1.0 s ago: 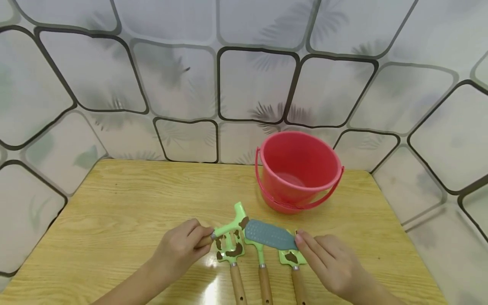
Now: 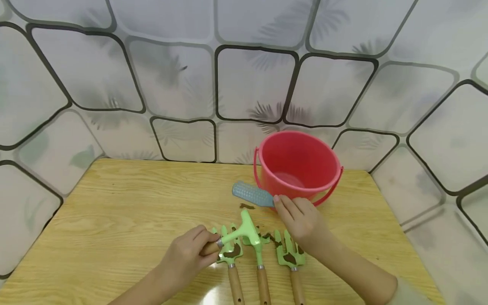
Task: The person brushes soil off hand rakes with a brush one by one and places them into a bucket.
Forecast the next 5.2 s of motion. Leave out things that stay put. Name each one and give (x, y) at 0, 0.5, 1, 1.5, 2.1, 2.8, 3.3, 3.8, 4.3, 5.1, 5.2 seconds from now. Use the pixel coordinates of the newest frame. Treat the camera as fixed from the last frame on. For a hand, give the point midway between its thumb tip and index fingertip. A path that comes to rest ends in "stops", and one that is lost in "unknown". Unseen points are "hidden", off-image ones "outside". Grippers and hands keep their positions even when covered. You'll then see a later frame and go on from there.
blue scrubbing brush: (262, 197) (268, 204) (267, 240) (256, 206) (262, 226) (269, 212) (289, 200) (318, 210) (335, 218) (327, 226) (327, 226)
green hand rake with wooden handle: (223, 241) (218, 238) (212, 233) (212, 248) (206, 229) (219, 228) (224, 225) (253, 170) (282, 163) (287, 173) (287, 174)
left hand: (218, 241) (212, 236) (207, 232) (207, 247) (200, 232) (212, 227) (219, 220) (249, 174) (272, 161) (279, 178) (283, 177)
right hand: (278, 205) (286, 210) (285, 244) (276, 212) (282, 230) (284, 218) (305, 204) (339, 216) (357, 226) (350, 232) (350, 231)

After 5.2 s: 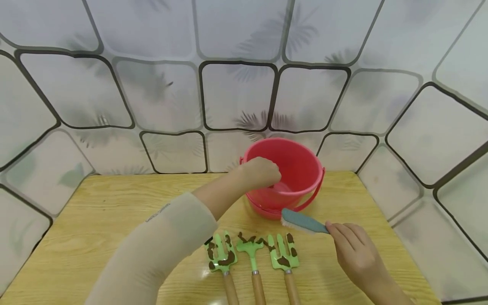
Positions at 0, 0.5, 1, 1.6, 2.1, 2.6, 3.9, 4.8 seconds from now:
blue scrubbing brush: (311, 224) (310, 224) (309, 224) (302, 222) (298, 222) (296, 224) (289, 230) (267, 211)
green hand fork with wooden handle: (226, 273) (226, 273) (226, 273) (226, 273) (224, 272) (220, 275) (206, 257) (207, 227)
left hand: (270, 181) (274, 185) (244, 235) (237, 285) outside outside (192, 271) (183, 237)
right hand: (332, 227) (330, 229) (328, 228) (322, 225) (316, 225) (314, 226) (306, 230) (285, 214)

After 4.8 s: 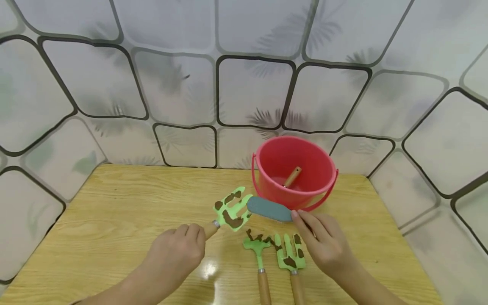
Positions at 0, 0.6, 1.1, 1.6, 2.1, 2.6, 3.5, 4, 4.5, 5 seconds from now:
blue scrubbing brush: (279, 212) (270, 213) (265, 211) (269, 208) (277, 204) (266, 213) (245, 210) (261, 194) (255, 211) (252, 213)
green hand fork with wooden handle: (217, 224) (214, 220) (214, 220) (209, 231) (206, 229) (214, 230) (221, 232) (216, 234) (215, 232) (219, 233)
left hand: (194, 233) (196, 236) (193, 234) (188, 243) (185, 241) (194, 241) (202, 242) (195, 246) stops
right hand: (297, 217) (286, 217) (280, 216) (281, 208) (291, 208) (280, 215) (256, 209) (271, 194) (268, 213) (263, 215)

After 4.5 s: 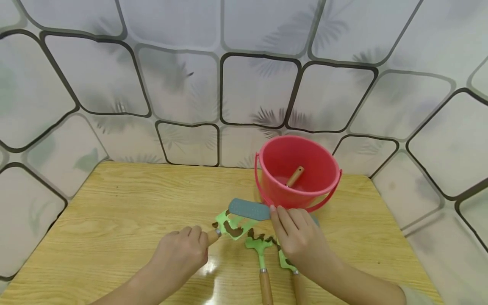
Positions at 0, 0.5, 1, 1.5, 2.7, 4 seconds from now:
blue scrubbing brush: (259, 212) (255, 213) (252, 209) (271, 197) (246, 215) (265, 205)
right hand: (272, 213) (267, 216) (264, 208) (278, 193) (262, 216) (280, 209)

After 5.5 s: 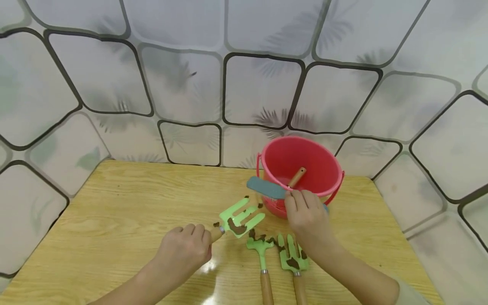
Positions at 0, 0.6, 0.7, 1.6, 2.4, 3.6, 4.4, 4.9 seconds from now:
blue scrubbing brush: (275, 191) (256, 215) (250, 216) (272, 224) (245, 213) (254, 227) (266, 213) (264, 208)
green hand fork with wooden handle: (222, 230) (224, 229) (224, 228) (214, 223) (224, 222) (211, 228) (201, 220) (209, 213)
left hand: (202, 241) (203, 237) (203, 235) (196, 227) (206, 231) (191, 234) (189, 234) (200, 228)
right hand: (289, 195) (271, 218) (267, 218) (286, 225) (260, 215) (267, 231) (282, 216) (280, 212)

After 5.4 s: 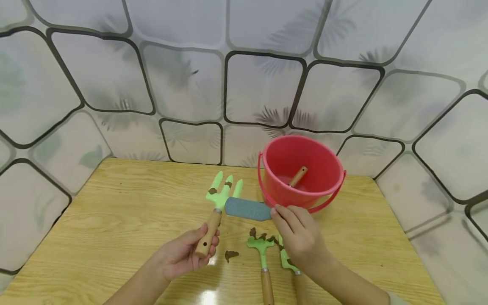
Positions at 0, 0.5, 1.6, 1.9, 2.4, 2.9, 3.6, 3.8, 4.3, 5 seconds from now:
blue scrubbing brush: (258, 211) (257, 206) (258, 200) (254, 210) (250, 209) (252, 200) (262, 192) (260, 196) (264, 191) (234, 219)
green hand fork with wooden handle: (217, 211) (226, 211) (218, 219) (221, 217) (223, 220) (221, 225) (215, 225) (215, 225) (208, 233) (225, 231)
left hand: (212, 227) (221, 229) (214, 237) (216, 236) (217, 238) (216, 243) (210, 248) (210, 248) (203, 257) (220, 252)
right hand: (273, 212) (271, 207) (273, 203) (269, 212) (264, 211) (263, 201) (273, 195) (272, 199) (276, 197) (249, 220)

